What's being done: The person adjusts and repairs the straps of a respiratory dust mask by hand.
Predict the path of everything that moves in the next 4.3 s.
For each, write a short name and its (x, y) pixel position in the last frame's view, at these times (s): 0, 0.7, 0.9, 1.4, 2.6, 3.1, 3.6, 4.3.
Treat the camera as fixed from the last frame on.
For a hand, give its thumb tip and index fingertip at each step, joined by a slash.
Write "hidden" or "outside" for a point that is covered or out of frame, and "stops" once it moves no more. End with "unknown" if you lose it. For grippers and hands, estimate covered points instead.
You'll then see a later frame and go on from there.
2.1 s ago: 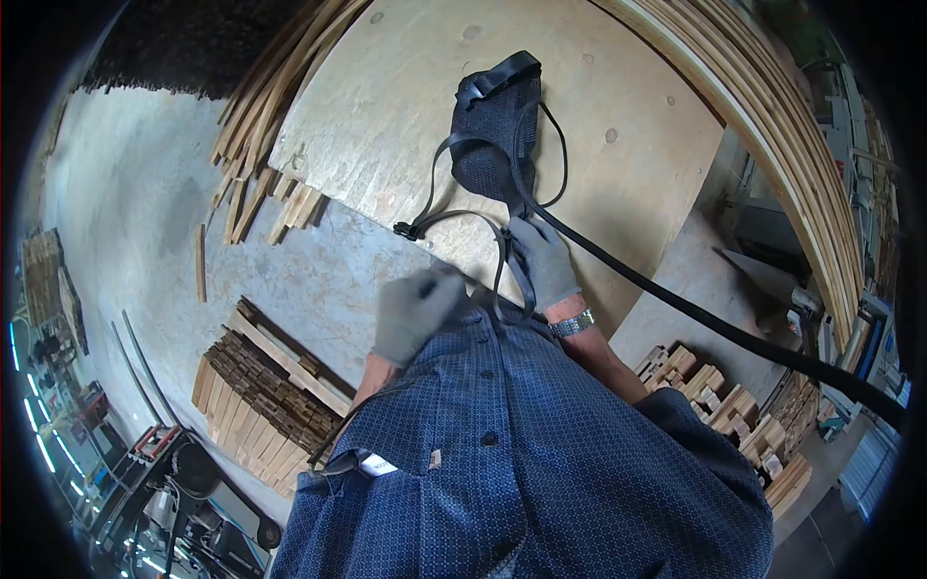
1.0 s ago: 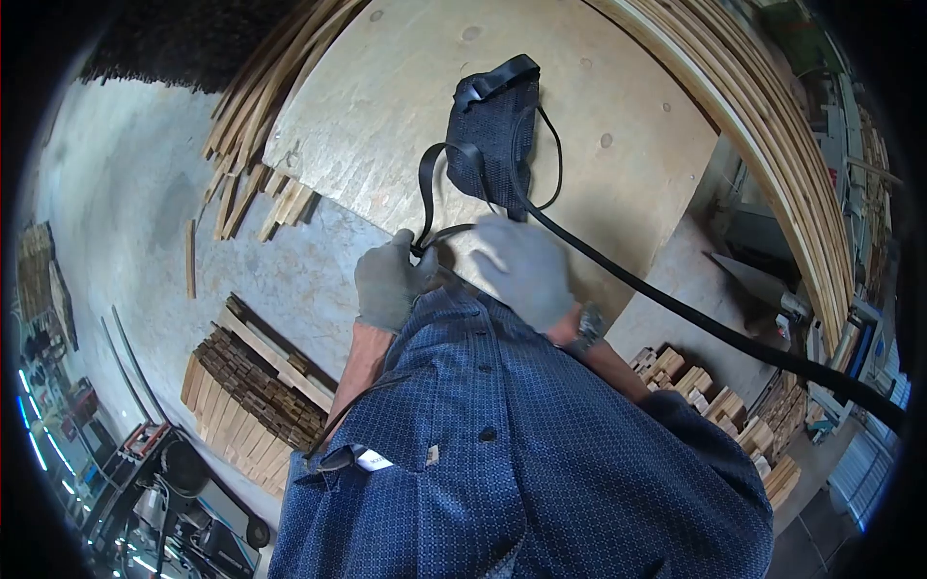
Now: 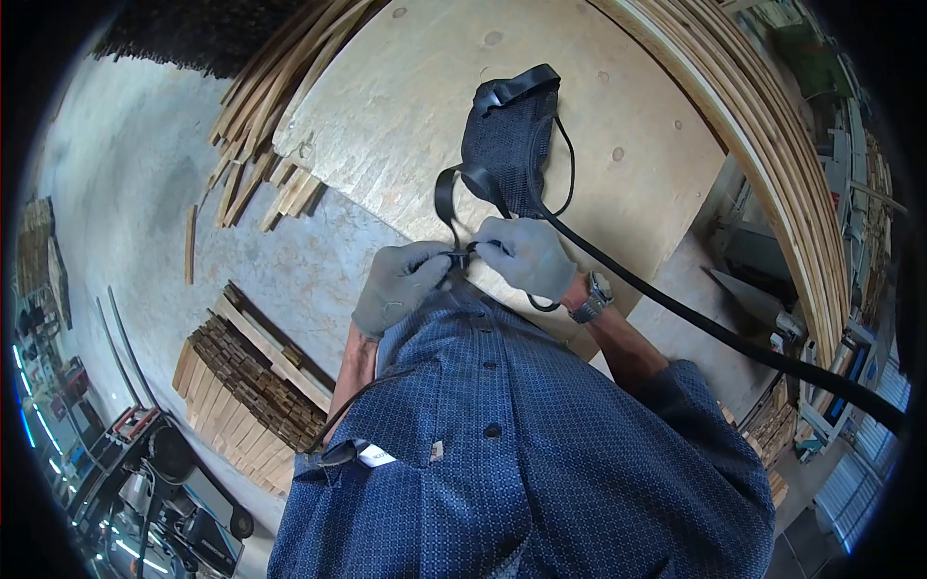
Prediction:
left hand: (446, 260)/(451, 258) (460, 259)/(468, 262) (462, 256)/(468, 256) (469, 250)/(473, 255) (472, 249)/(469, 252) (458, 240)/(460, 240) (441, 233)/(444, 237) (424, 234)/(431, 241)
right hand: (482, 242)/(484, 242) (486, 257)/(484, 252) (482, 267)/(480, 252) (487, 272)/(492, 255) (507, 273)/(522, 271) (513, 275)/(518, 277) (491, 236)/(489, 223) (526, 257)/(526, 253)

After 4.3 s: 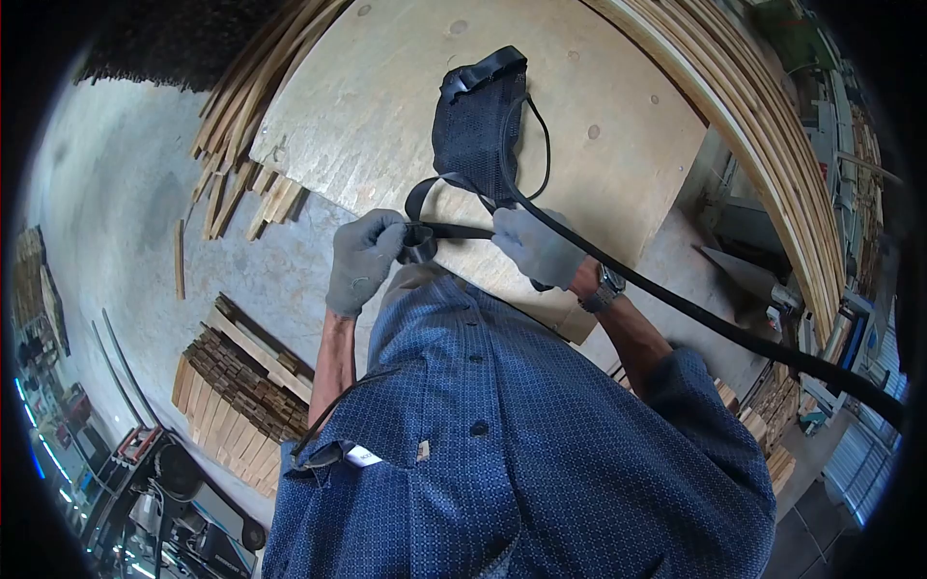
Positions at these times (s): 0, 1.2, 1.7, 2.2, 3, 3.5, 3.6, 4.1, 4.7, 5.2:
left hand: (397, 226)/(405, 232) (313, 302)/(317, 304) (277, 330)/(285, 326) (266, 304)/(279, 293) (303, 210)/(313, 205) (326, 194)/(328, 192) (318, 194)/(319, 192) (203, 273)/(205, 268) (175, 324)/(178, 320) (176, 311)/(176, 302)
right hand: (504, 241)/(504, 237) (524, 263)/(525, 256) (509, 241)/(521, 231) (481, 225)/(484, 235) (493, 220)/(494, 236) (493, 220)/(497, 233) (497, 219)/(499, 233) (512, 204)/(511, 221) (525, 198)/(523, 210) (531, 204)/(524, 225)

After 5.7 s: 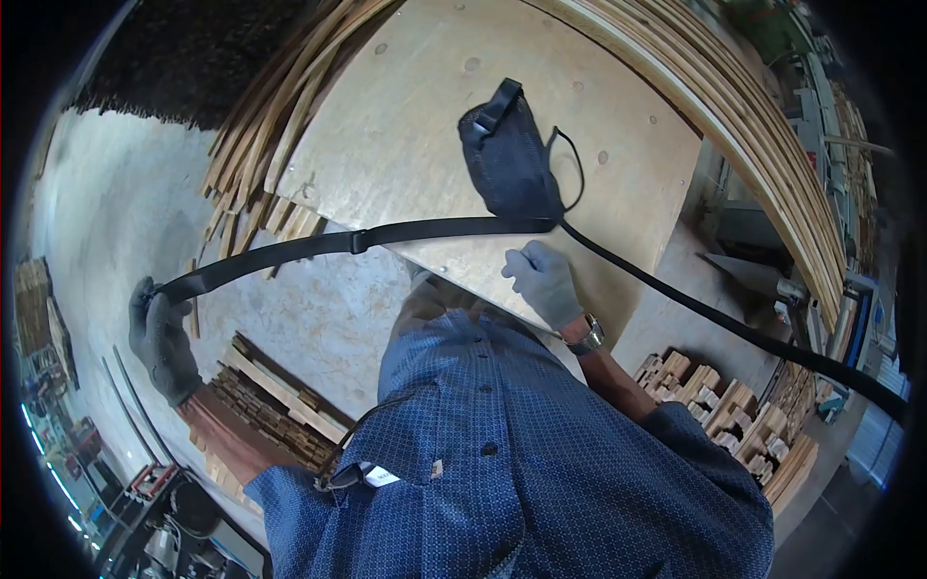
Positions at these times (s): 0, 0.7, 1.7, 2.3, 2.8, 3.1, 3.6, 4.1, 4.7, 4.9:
black mesh pouch with buckle strap: (508, 161) (489, 152) (500, 150) stops
left hand: (160, 294)/(155, 275) (191, 187)/(201, 171) (344, 172)/(347, 178) (435, 246)/(436, 263) (416, 235)/(418, 244) (407, 230)/(416, 236) (426, 235)/(432, 243) (440, 252)/(447, 255) (434, 244)/(435, 234) (438, 254)/(439, 241)
right hand: (511, 255)/(513, 269) (375, 249)/(389, 240) (487, 254)/(488, 258) (435, 269)/(448, 269) (446, 273)/(458, 271) (447, 268)/(456, 264) (440, 270)/(449, 265) (445, 269)/(454, 266) (457, 267)/(464, 263) (447, 264)/(452, 261)

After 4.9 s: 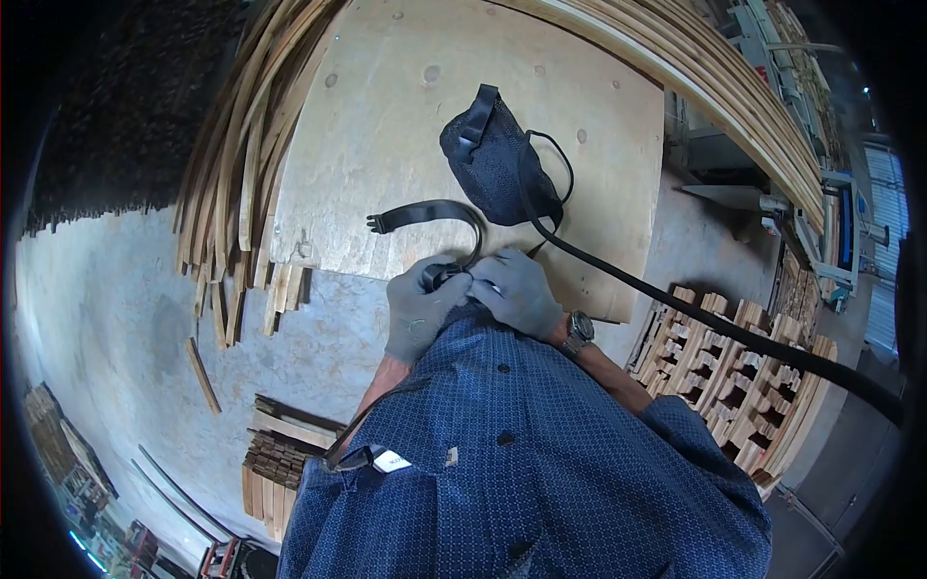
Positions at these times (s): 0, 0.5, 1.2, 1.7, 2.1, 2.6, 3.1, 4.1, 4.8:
left hand: (464, 281)/(458, 266) (465, 268)/(461, 256) (464, 255)/(466, 260) (478, 266)/(482, 286) (489, 271)/(490, 290) (453, 297)/(434, 295) (447, 283)/(443, 273) (473, 287)/(475, 277) (470, 303)/(475, 282)
right hand: (473, 287)/(477, 282) (474, 278)/(477, 273) (491, 266)/(487, 256) (488, 288)/(493, 273) (538, 260)/(536, 255) (550, 245)/(546, 239) (553, 260)/(549, 251) (488, 274)/(489, 273) (471, 259)/(480, 254)

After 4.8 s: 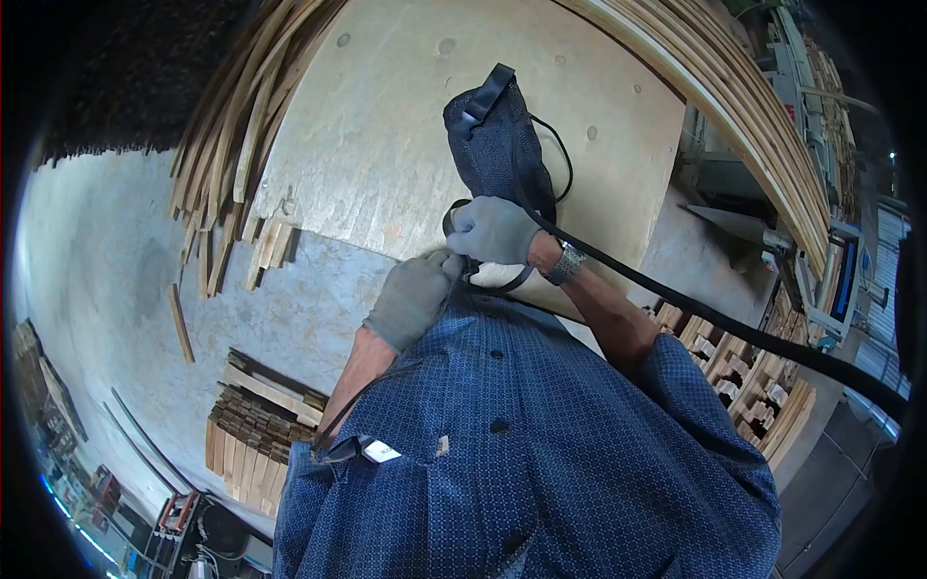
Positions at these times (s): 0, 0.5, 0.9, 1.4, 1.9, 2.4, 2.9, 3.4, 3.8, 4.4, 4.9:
left hand: (447, 284)/(455, 263) (459, 275)/(465, 254) (458, 271)/(462, 258) (453, 258)/(457, 251) (456, 261)/(463, 254) (464, 252)/(463, 254) (437, 240)/(440, 239) (434, 240)/(436, 239) (440, 239)/(444, 237) stops
right hand: (455, 239)/(465, 236) (478, 256)/(478, 251) (466, 241)/(475, 246) (493, 240)/(492, 237) (483, 242)/(477, 234) (482, 258)/(498, 254) (511, 286)/(520, 284) (493, 227)/(495, 219) (486, 227)/(487, 223) (510, 224)/(518, 228) (523, 223)/(531, 223)

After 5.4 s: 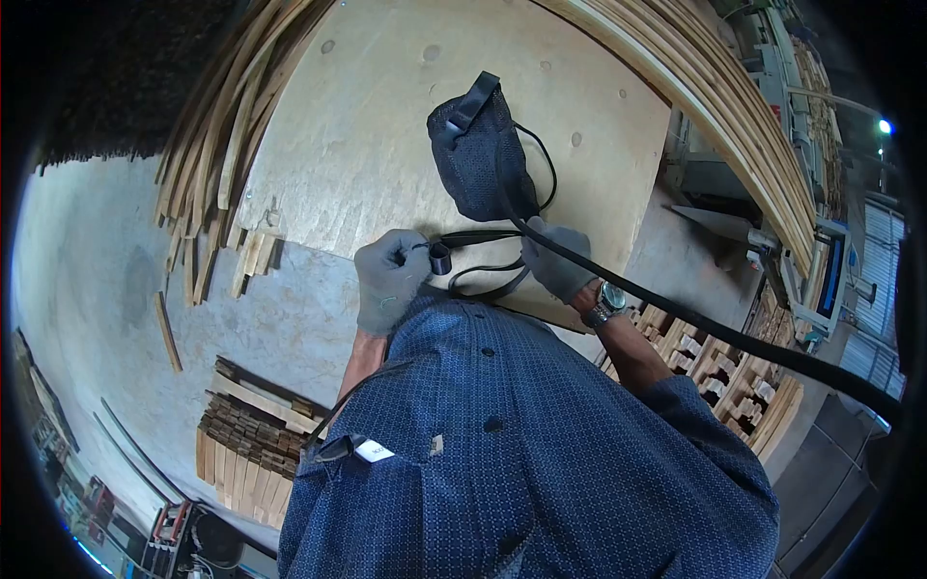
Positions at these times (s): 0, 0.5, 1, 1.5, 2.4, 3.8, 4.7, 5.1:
left hand: (420, 250)/(426, 249) (416, 248)/(425, 247) (420, 245)/(431, 251) (431, 246)/(440, 247) (346, 240)/(354, 237) (330, 199)/(342, 201) (386, 237)/(400, 194) (364, 219)/(379, 194)
right hand: (525, 235)/(534, 236) (490, 250)/(496, 238) (479, 256)/(477, 245) (469, 240)/(473, 235) (525, 229)/(537, 215) (494, 254)/(501, 225) (501, 239)/(502, 235) (489, 239)/(493, 234)

